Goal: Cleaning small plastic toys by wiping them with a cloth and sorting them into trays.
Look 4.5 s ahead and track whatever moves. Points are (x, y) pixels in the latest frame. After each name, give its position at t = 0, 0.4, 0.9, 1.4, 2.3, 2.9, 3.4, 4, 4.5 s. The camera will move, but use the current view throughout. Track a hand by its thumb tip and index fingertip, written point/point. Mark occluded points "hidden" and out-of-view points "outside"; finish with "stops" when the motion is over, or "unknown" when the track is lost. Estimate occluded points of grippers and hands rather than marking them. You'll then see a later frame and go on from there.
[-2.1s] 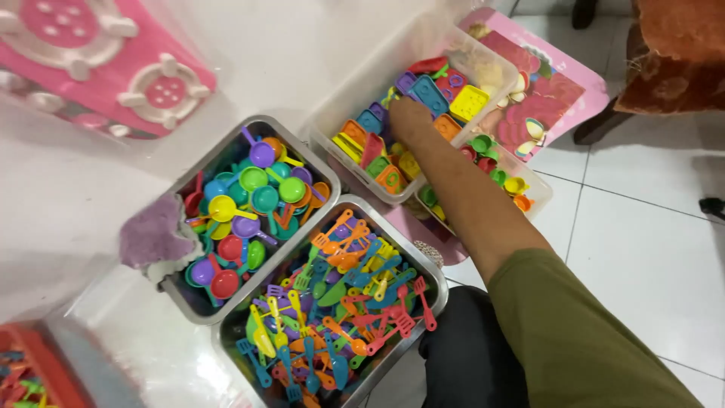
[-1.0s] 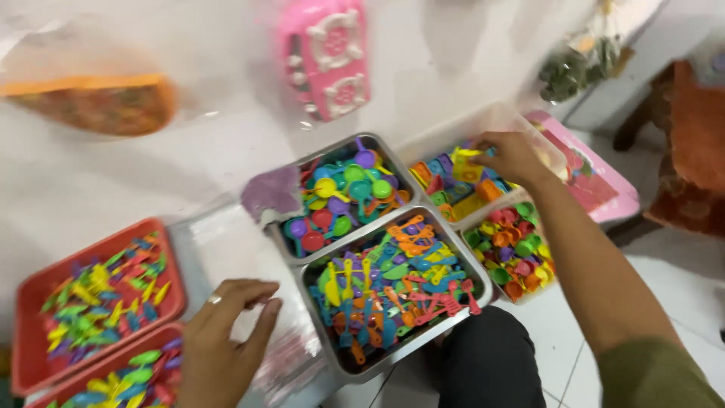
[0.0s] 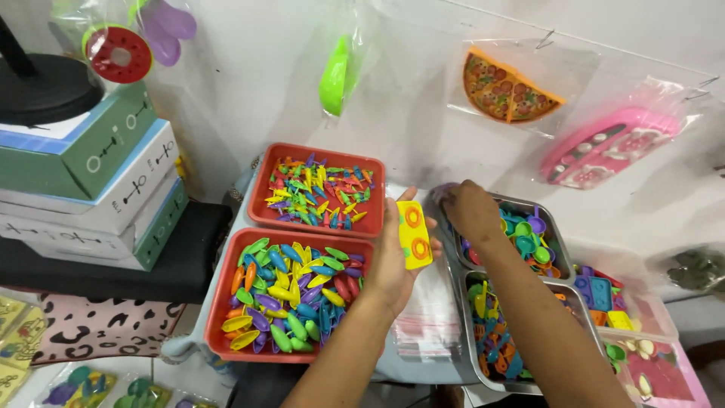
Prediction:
yellow toy stove: (415, 235) (422, 237) (433, 232) (441, 232) (458, 231) (462, 232) (453, 219) (455, 242) (446, 227)
purple cloth: (445, 195) (445, 236) (448, 246) (457, 231) (450, 248) (451, 254) (440, 263) (451, 253) (435, 266)
left hand: (384, 199)/(413, 190) (399, 203)/(424, 191) (410, 204)/(443, 192) (426, 225)/(445, 239) (461, 217)/(461, 203) (458, 220)/(462, 203) (448, 217)/(456, 200) (446, 229)/(463, 211) (427, 218)/(453, 215)
right hand: (449, 202)/(447, 195) (448, 247)/(446, 228) (444, 274)/(442, 242) (448, 265)/(449, 224) (460, 253)/(467, 227) (464, 254)/(465, 235) (446, 276)/(450, 251) (458, 265)/(460, 244) (437, 272)/(442, 252)

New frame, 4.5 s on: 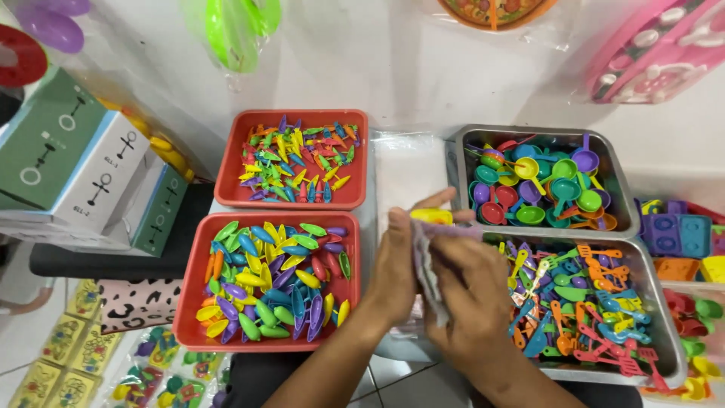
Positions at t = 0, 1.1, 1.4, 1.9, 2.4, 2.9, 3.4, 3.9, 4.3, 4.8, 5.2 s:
yellow toy stove: (432, 219) (374, 212) (418, 206) (400, 205) (417, 202) (419, 215) (420, 227) (389, 212) (401, 214) (375, 217) (366, 217)
purple cloth: (435, 258) (399, 261) (438, 245) (426, 237) (435, 237) (447, 227) (463, 224) (417, 258) (424, 260) (419, 269) (424, 262)
left hand: (390, 218)/(452, 193) (326, 184)/(374, 168) (381, 204)/(442, 192) (370, 183)/(409, 157) (374, 211)/(445, 172) (399, 210)/(452, 200) (434, 220)/(440, 192) (361, 181)/(391, 150) (366, 192)/(420, 160) (331, 198)/(378, 156) (321, 200)/(374, 155)
right hand: (424, 278)/(427, 252) (399, 316)/(381, 270) (431, 284)/(422, 249) (432, 277)/(426, 237) (418, 288)/(418, 233) (441, 268)/(435, 226) (459, 252)/(452, 242) (431, 293)/(416, 252) (430, 300)/(412, 261) (424, 319)/(406, 279) (433, 303)/(417, 269)

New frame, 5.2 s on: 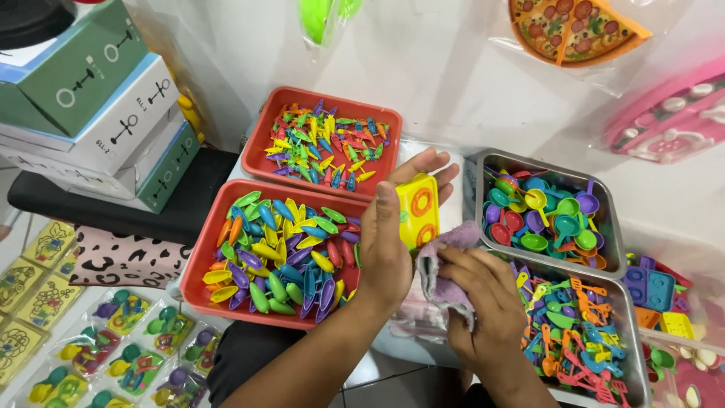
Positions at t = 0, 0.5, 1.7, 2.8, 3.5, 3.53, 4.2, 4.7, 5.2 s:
yellow toy stove: (417, 212) (447, 217) (470, 222) hidden (403, 213) (403, 213) (424, 291) (430, 299) (436, 226)
purple cloth: (446, 267) (464, 266) (487, 256) (484, 232) (427, 261) (427, 261) (455, 244) (460, 244) (458, 272)
left hand: (382, 186)/(432, 155) (423, 197)/(469, 167) (471, 236)/(489, 184) (441, 210)/(492, 222) (345, 162)/(408, 161) (342, 160)/(404, 159) (419, 184)/(476, 217) (425, 189)/(485, 221) (401, 183)/(462, 189)
right hand: (448, 309)/(440, 273) (463, 295)/(461, 264) (480, 287)/(479, 249) (460, 276)/(462, 230) (420, 317)/(416, 269) (424, 317)/(418, 269) (439, 291)/(445, 237) (429, 305)/(444, 241) (445, 295)/(436, 280)

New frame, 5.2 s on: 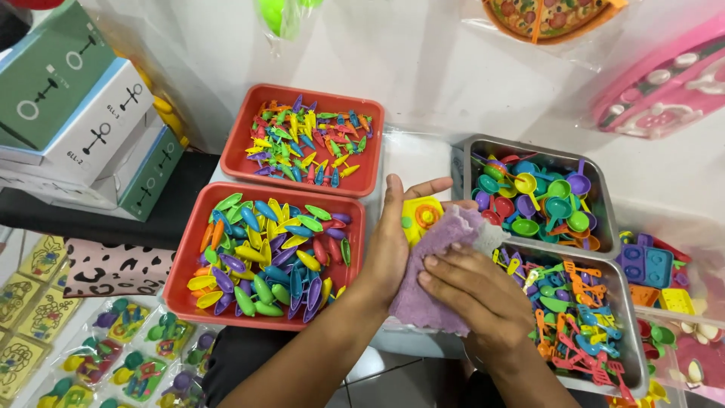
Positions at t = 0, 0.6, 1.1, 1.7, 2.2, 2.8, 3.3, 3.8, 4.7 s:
yellow toy stove: (421, 221) (426, 218) (430, 216) (432, 229) (450, 301) (424, 234) (440, 293) (434, 293) (425, 220)
purple cloth: (444, 267) (456, 237) (470, 243) (443, 288) (471, 231) (457, 291) (477, 240) (474, 237) (455, 253)
left hand: (384, 178)/(448, 181) (418, 207)/(466, 233) (448, 206)/(472, 175) (381, 189)/(451, 188) (437, 223)/(477, 250) (364, 193)/(432, 170) (446, 217)/(472, 252) (446, 213)/(465, 174) (389, 194)/(434, 191)
right hand: (431, 292)/(422, 277) (417, 301)/(433, 252) (436, 278)/(460, 237) (435, 308)/(427, 285) (431, 307)/(447, 249) (446, 318)/(450, 291) (415, 305)/(460, 230) (412, 303)/(469, 225) (426, 282)/(451, 246)

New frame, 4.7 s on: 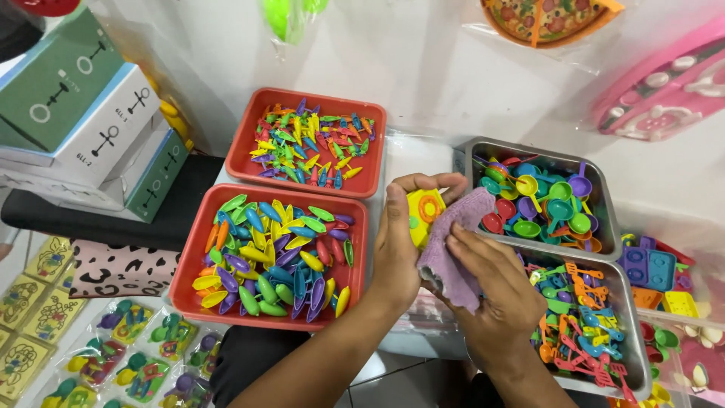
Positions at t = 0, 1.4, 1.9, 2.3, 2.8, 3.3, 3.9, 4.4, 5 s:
yellow toy stove: (424, 216) (488, 253) (414, 219) (435, 233) (437, 230) (428, 227) (441, 236) (451, 226) (451, 229)
purple cloth: (454, 248) (548, 239) (518, 239) (506, 242) (503, 251) (477, 235) (470, 251) (453, 255) (464, 260)
left hand: (388, 192)/(432, 188) (503, 251)/(507, 203) (412, 185)/(427, 179) (468, 221)/(454, 197) (478, 254)/(464, 201) (454, 225)/(449, 191) (421, 190)/(457, 203) (432, 205)/(474, 208) (433, 204)/(474, 205)
right hand: (426, 278)/(450, 242) (512, 238)/(536, 225) (533, 225)/(550, 203) (522, 228)/(543, 209) (521, 237)/(531, 226) (451, 268)/(482, 233) (466, 254)/(478, 235) (457, 250)/(456, 245) (462, 253)/(459, 244)

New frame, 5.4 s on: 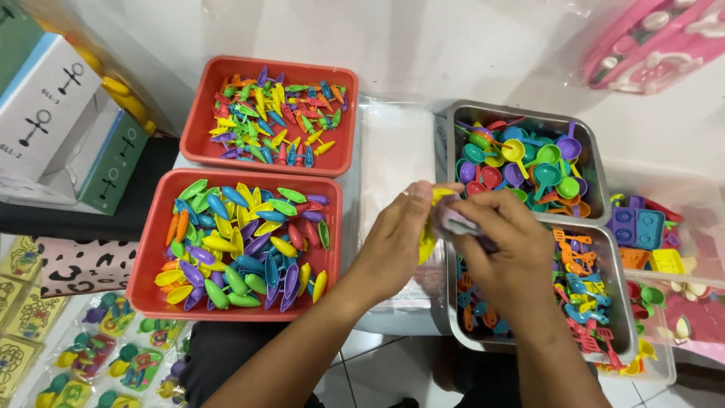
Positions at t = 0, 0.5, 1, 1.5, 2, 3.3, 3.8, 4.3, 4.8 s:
yellow toy stove: (433, 222) (435, 228) (441, 200) (452, 203) (430, 194) (460, 202) (460, 196) (449, 191) (440, 201)
purple cloth: (459, 220) (464, 224) (441, 231) (457, 261) (428, 232) (492, 217) (470, 225) (444, 231) (487, 231)
left hand: (423, 181)/(461, 189) (428, 194)/(466, 184) (423, 184)/(462, 196) (455, 219)/(462, 158) (405, 178)/(451, 162) unknown
right hand: (456, 221)/(453, 210) (458, 224)/(460, 212) (439, 226)/(435, 212) (456, 232)/(448, 219) (428, 248)/(427, 217) (483, 207)/(496, 175) (465, 231)/(471, 201) (451, 228)/(445, 215) (476, 222)/(478, 202)

